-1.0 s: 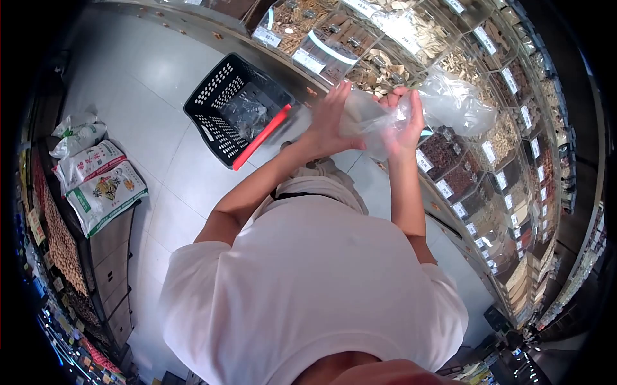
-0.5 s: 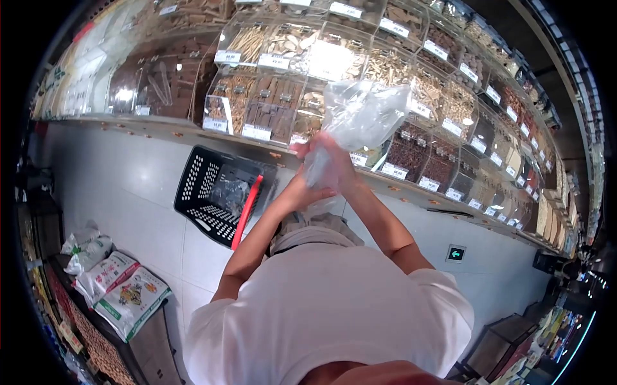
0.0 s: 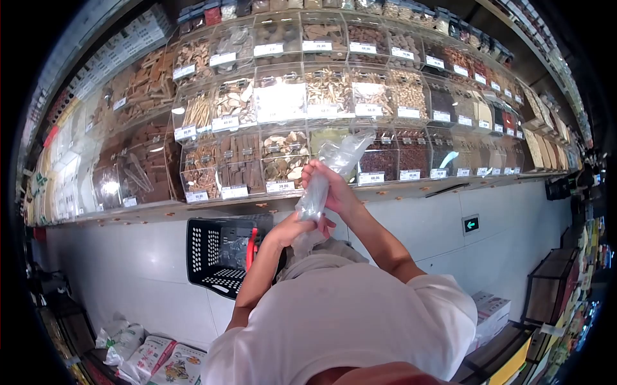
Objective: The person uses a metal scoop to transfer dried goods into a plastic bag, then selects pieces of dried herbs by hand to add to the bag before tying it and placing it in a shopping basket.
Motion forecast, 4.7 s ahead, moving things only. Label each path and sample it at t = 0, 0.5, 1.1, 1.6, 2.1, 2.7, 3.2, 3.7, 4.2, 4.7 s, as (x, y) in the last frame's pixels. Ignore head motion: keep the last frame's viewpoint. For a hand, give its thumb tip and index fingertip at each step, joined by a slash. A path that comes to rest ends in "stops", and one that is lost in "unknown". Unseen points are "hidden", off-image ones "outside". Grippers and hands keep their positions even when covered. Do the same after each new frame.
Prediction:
clear plastic bag of dried herbs: (316, 193) (336, 194) (333, 203) (338, 202) (332, 212) (327, 211) (313, 225) (315, 226) (303, 216) (289, 219)
left hand: (316, 229)/(326, 223) (326, 197)/(326, 185) (326, 197)/(324, 185) (326, 211)/(319, 191) (318, 220)/(319, 210) (319, 216)/(316, 209) (305, 206)/(306, 204) (312, 210)/(314, 205) (294, 206)/(295, 197) (285, 216)/(276, 206)
right hand: (319, 159)/(311, 162) (338, 199)/(339, 188) (320, 208)/(322, 187) (327, 210)/(326, 195) (328, 218)/(320, 204) (323, 218)/(319, 205) (328, 220)/(317, 216) (323, 211)/(316, 202) (305, 203)/(298, 190) (289, 209)/(280, 202)

